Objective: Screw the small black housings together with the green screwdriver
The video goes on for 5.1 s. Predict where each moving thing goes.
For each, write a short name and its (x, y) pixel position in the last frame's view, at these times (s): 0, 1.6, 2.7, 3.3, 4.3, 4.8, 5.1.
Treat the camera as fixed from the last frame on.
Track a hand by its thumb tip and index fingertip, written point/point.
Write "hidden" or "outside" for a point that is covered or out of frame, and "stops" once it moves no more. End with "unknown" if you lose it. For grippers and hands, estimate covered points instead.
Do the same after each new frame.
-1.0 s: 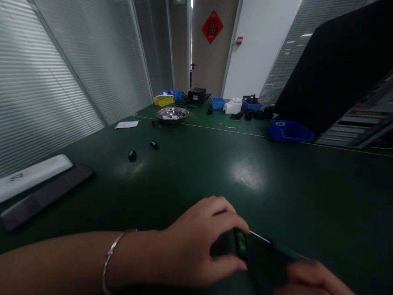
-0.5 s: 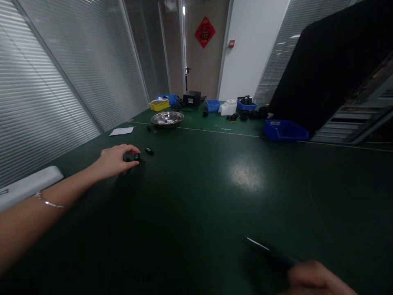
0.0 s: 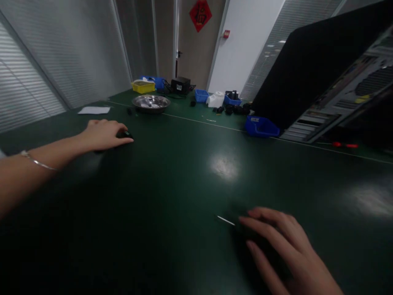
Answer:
green screwdriver: hidden (275, 257) (268, 248) (264, 245) (260, 256) stops
small black housing: (125, 135) (205, 232) (211, 232) (210, 233) (211, 235) (212, 239) (210, 240)
left hand: (134, 136)/(125, 130) (196, 236)/(214, 236) (194, 232)/(206, 238) (195, 233)/(205, 237) (205, 238)/(218, 236) (206, 241)/(220, 240) (206, 242)/(219, 241)

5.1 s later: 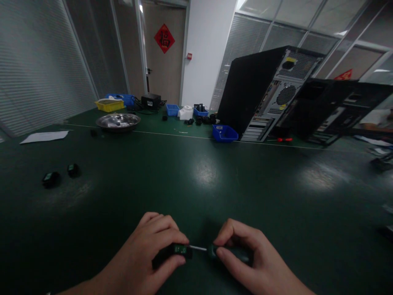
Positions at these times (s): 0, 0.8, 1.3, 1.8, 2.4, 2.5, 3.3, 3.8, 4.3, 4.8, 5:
green screwdriver: (221, 252) (220, 257) (223, 243) (220, 262) (218, 248) (233, 235) (222, 232) (216, 236) stops
small black housing: (180, 250) (179, 251) (180, 252) (180, 252) (179, 246) (178, 253) (179, 252) (187, 259) (198, 269) (193, 268) (190, 274)
left hand: (179, 254)/(190, 248) (176, 255)/(189, 251) (174, 257)/(190, 235) (173, 256)/(187, 241) (174, 254)/(190, 234) (173, 256)/(189, 231) (164, 240)/(177, 250) (186, 278)/outside (192, 275)/(192, 243) (184, 288)/(200, 259) outside/(200, 261)
right hand: (218, 249)/(219, 253) (218, 255)/(219, 261) (220, 238)/(221, 247) (218, 259)/(219, 261) (217, 249)/(214, 248) (232, 224)/(228, 229) (220, 236)/(214, 230) outside/(200, 278) (212, 289)/(210, 279) (202, 285)/(201, 279) (197, 292)/(195, 290)

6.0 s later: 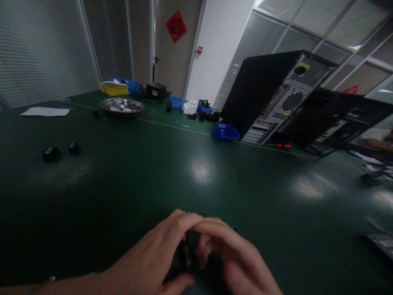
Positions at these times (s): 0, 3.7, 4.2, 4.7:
green screwdriver: (211, 223) (211, 223) (214, 232) (210, 226)
small black housing: (187, 254) (90, 144) stops
right hand: (224, 272)/(190, 232) (250, 233)/(252, 276) (216, 240)/(203, 224) (208, 237)/(196, 219)

